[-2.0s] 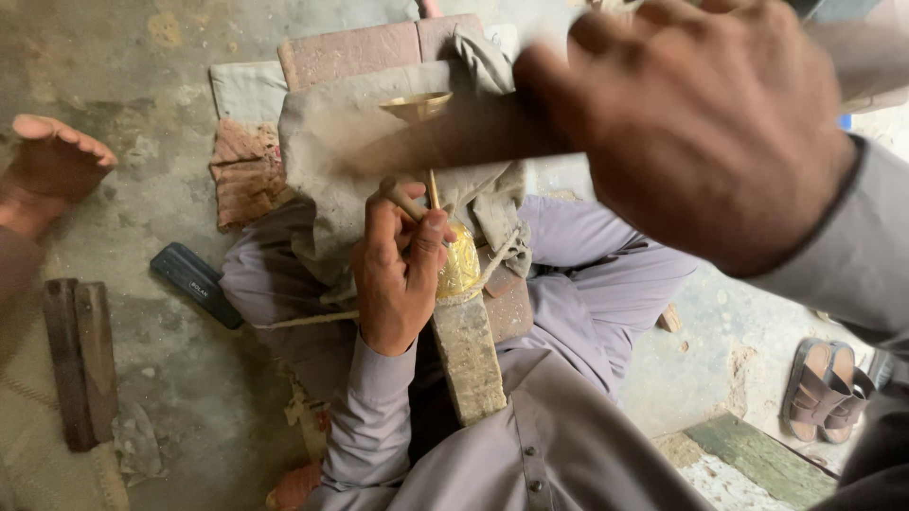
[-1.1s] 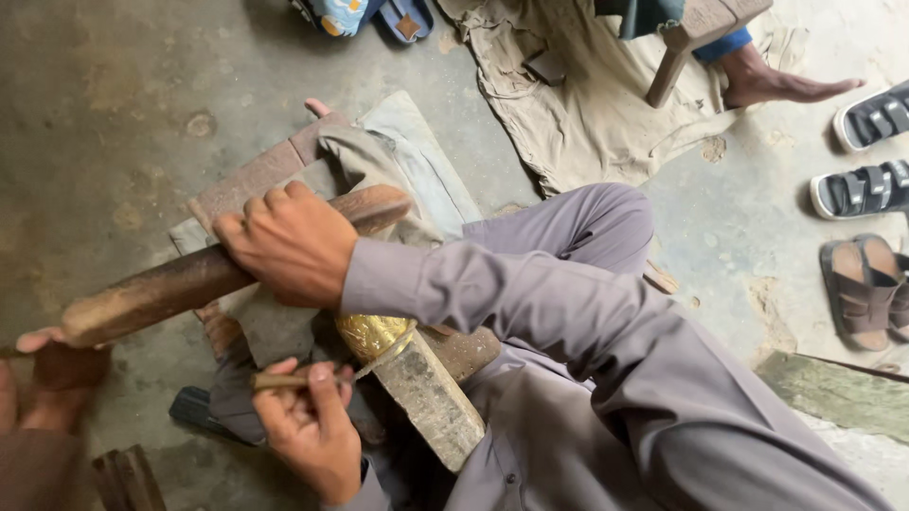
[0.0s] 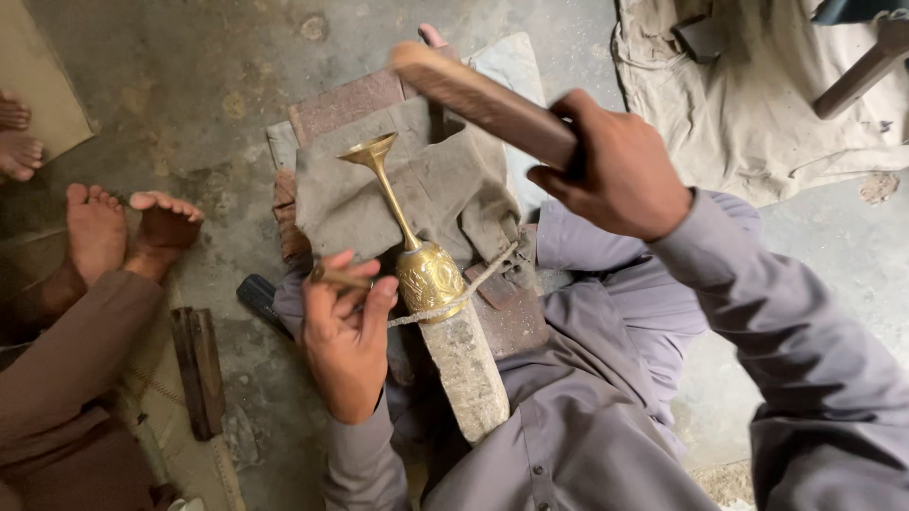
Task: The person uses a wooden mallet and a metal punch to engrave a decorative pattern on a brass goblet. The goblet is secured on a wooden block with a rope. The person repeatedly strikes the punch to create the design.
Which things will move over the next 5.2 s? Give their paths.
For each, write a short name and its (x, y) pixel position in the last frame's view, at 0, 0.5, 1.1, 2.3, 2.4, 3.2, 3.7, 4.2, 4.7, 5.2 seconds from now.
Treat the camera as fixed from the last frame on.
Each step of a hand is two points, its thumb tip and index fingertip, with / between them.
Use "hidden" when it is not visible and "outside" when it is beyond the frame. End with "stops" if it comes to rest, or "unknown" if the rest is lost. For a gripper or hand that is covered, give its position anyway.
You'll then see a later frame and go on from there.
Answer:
long wooden mallet: (523, 125) (577, 165) (507, 146) (472, 162) (489, 164) (498, 162) (484, 124) (468, 140) (458, 153) (470, 175)
slim metal punch: (349, 281) (360, 258) (410, 258) (418, 257) (418, 258) stops
left hand: (383, 283)/(350, 258) (391, 261)/(355, 231) (433, 262)/(417, 239) (441, 267)/(435, 256) (440, 268)/(433, 253) (438, 270)/(423, 245) stops
right hand: (533, 179)/(553, 120) (584, 227)/(597, 163) (537, 168)/(526, 123) (515, 175)/(469, 138) (516, 172)/(479, 135) (558, 206)/(548, 140) (515, 176)/(486, 121) (520, 174)/(491, 143) (523, 175)/(490, 152) (526, 171)/(508, 150)

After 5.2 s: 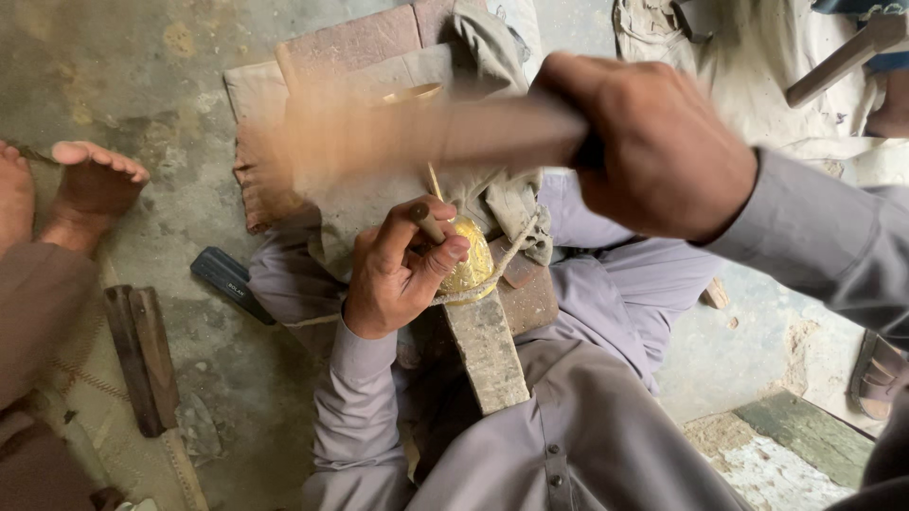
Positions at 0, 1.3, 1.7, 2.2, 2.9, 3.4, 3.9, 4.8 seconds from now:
long wooden mallet: (511, 131) (499, 106) (534, 142) (771, 77) (734, 172) (751, 171) (711, 166) outside
slim metal punch: (435, 230) (429, 236) (424, 236) (275, 293) (332, 307) (344, 283) (344, 209) (357, 170)
left hand: (463, 243)/(448, 214) (457, 248)/(444, 212) (449, 250)/(441, 219) (298, 287)/(275, 272) (350, 303)/(336, 285) (355, 288)/(346, 266) (382, 216)/(346, 191) (394, 179)/(358, 169)
right hand: (576, 131)/(562, 104) (569, 137)/(557, 97) (581, 134)/(559, 99) (698, 175)/(730, 153) (683, 195)/(687, 197) (695, 198)/(697, 196) (665, 202)/(679, 194) outside

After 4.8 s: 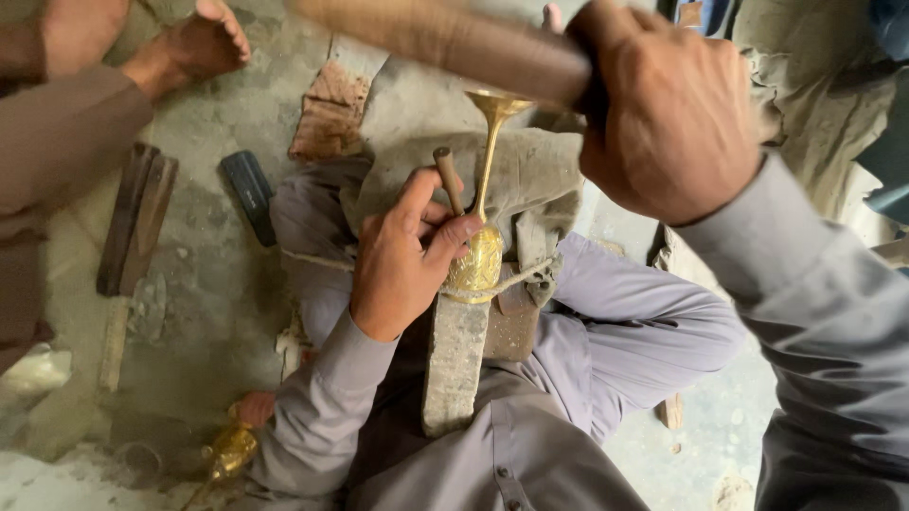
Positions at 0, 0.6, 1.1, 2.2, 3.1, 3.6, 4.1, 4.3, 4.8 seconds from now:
long wooden mallet: (540, 64) (584, 113) (580, 115) (576, 131) (576, 127) (583, 107) (553, 114) (566, 115) (571, 114)
slim metal punch: (453, 193) (455, 204) (455, 202) (454, 209) (450, 203) (448, 209) stops
left hand: (480, 215)/(453, 192) (481, 219)/(456, 198) (480, 219)/(456, 198) (476, 221)/(451, 203) (476, 220)/(449, 204) (476, 221)/(446, 212) stops
right hand: (597, 92)/(582, 67) (617, 116)/(601, 71) (622, 115)/(601, 78) (603, 130)/(580, 72) (600, 129)/(594, 73) (587, 117)/(574, 72) (578, 123)/(567, 72) (583, 119)/(582, 71) (581, 111)/(573, 72)

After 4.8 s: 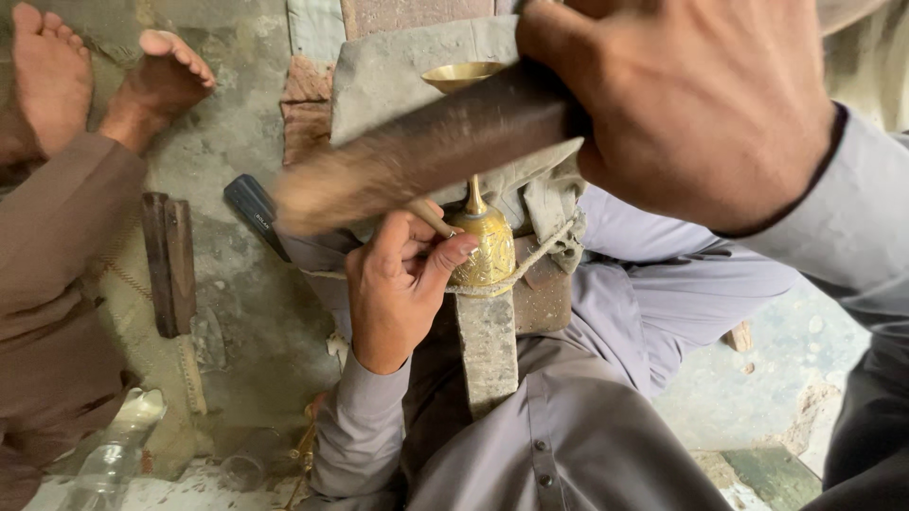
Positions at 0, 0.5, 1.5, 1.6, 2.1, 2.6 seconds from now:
long wooden mallet: (554, 97) (536, 95) (569, 35) (566, 84) (580, 90) (597, 30)
slim metal punch: (442, 226) (436, 217) (436, 197) (436, 200) (443, 207) (440, 207)
left hand: (472, 233)/(437, 223) (468, 233)/(436, 221) (467, 222)/(439, 191) (468, 224)/(440, 193) (470, 230)/(446, 200) (469, 230)/(443, 201)
right hand: (566, 89)/(547, 44) (578, 94)/(557, 36) (598, 88)/(583, 17) (612, 69)/(583, 34) (597, 69)/(569, 39) (620, 82)/(590, 13)

